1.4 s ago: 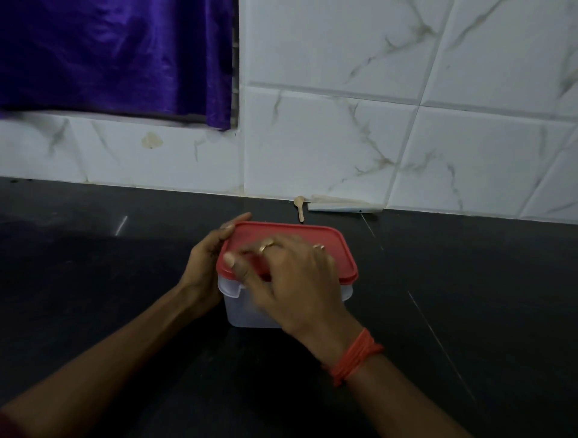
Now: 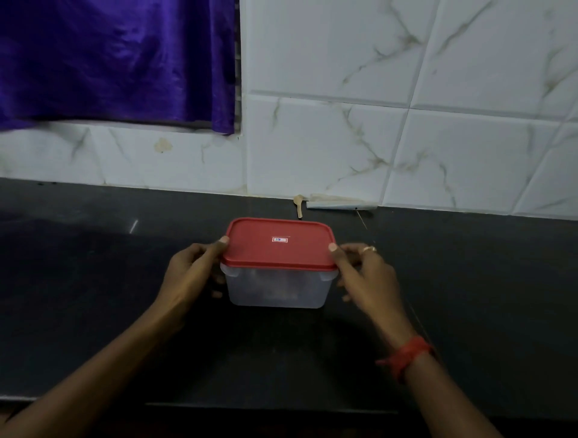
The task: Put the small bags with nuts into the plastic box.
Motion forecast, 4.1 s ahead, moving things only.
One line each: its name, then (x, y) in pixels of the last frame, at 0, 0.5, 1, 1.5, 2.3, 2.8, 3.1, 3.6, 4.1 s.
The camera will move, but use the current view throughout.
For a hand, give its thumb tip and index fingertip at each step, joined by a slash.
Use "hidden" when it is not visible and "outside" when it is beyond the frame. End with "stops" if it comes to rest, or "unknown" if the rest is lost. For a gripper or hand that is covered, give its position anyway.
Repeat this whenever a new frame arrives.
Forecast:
clear plastic box with red lid: (279, 262) (270, 214) (268, 193) stops
left hand: (226, 240)/(226, 254) (231, 194)/(229, 206) (236, 174)/(235, 185) (238, 174)/(237, 185) (242, 172)/(232, 169) (332, 208)/(329, 204) (333, 206)/(332, 200) (325, 200)/(330, 191) (323, 201)/(323, 198)
right hand: (331, 244)/(336, 246) (315, 203)/(309, 210) (302, 181)/(300, 187) (297, 179)/(297, 185) (313, 183)/(312, 187) (360, 207)/(356, 207) (359, 208)/(358, 201) (360, 201)/(358, 198) (360, 203)/(358, 197)

